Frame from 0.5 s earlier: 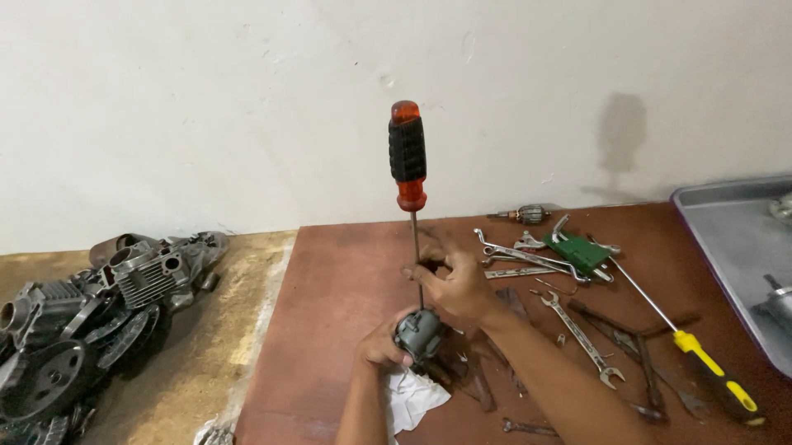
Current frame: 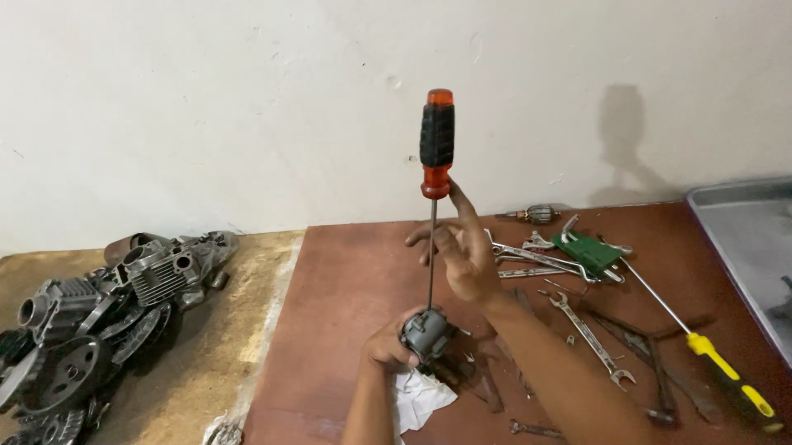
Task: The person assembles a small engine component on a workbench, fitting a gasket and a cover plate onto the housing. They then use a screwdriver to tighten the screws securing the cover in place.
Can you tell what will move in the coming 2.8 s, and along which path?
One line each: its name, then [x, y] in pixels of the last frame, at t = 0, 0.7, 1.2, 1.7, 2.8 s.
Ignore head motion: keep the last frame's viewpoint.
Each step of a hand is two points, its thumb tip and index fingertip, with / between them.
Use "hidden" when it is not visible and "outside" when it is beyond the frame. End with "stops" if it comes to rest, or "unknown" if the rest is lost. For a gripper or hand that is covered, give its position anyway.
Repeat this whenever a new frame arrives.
red and black screwdriver: [434, 185] [426, 215] [448, 233] [503, 266] [522, 352]
small gray metal engine housing: [427, 336] [426, 335] [425, 334] [418, 326] [385, 321]
left hand: [412, 364]/[438, 313] [412, 365]/[440, 316] [410, 363]/[436, 309] [413, 358]/[430, 310] [385, 350]/[393, 300]
right hand: [436, 228]/[445, 178] [428, 226]/[441, 158] [432, 248]/[466, 163] [489, 279]/[524, 217] [554, 388]/[559, 355]

